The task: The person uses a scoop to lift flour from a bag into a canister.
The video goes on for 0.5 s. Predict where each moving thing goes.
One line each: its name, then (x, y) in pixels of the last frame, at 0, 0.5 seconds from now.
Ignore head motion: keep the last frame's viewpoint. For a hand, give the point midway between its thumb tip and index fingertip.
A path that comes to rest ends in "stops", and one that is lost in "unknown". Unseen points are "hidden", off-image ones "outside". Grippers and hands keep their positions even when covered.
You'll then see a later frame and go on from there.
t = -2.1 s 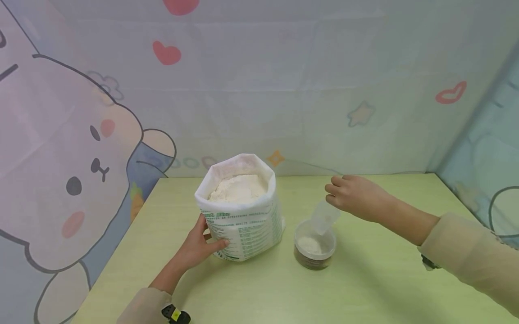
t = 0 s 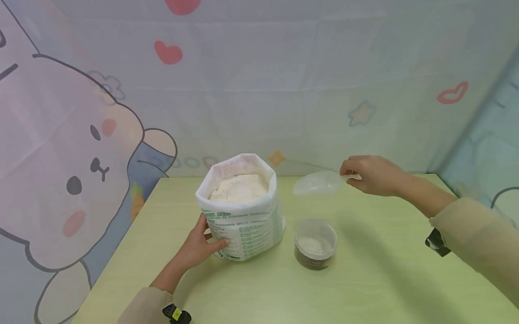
translucent plastic scoop: (320, 184) (311, 162)
right hand: (339, 180) (332, 159)

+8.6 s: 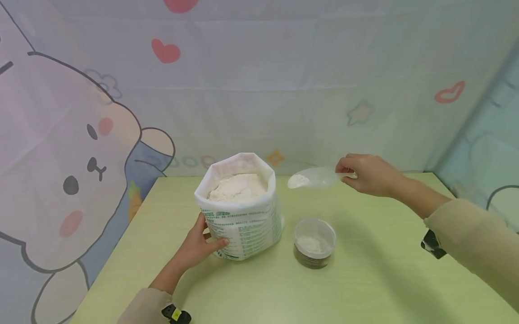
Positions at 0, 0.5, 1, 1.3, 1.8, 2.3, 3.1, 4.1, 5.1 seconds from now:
translucent plastic scoop: (316, 178) (320, 194) (323, 205) (325, 209) (326, 213) (325, 215) (324, 216) (325, 220) (318, 195)
right hand: (334, 177) (337, 190) (339, 195) (339, 196) (337, 194) (336, 192) (334, 192) (345, 209) (336, 191)

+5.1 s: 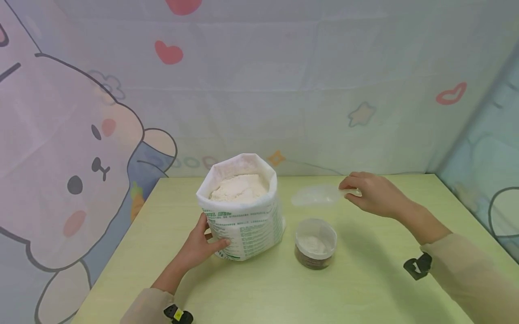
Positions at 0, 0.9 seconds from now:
translucent plastic scoop: (319, 195) (309, 159)
right hand: (336, 192) (329, 157)

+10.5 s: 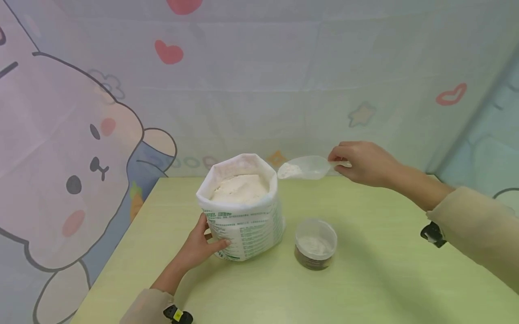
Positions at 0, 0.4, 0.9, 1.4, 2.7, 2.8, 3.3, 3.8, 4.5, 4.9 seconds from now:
translucent plastic scoop: (307, 168) (320, 173) (325, 205) (325, 217) (326, 221) (325, 221) (325, 221) (328, 219) (328, 216) (325, 214)
right hand: (327, 167) (340, 173) (343, 201) (342, 209) (340, 200) (339, 200) (337, 199) (343, 197) (346, 205) (343, 208)

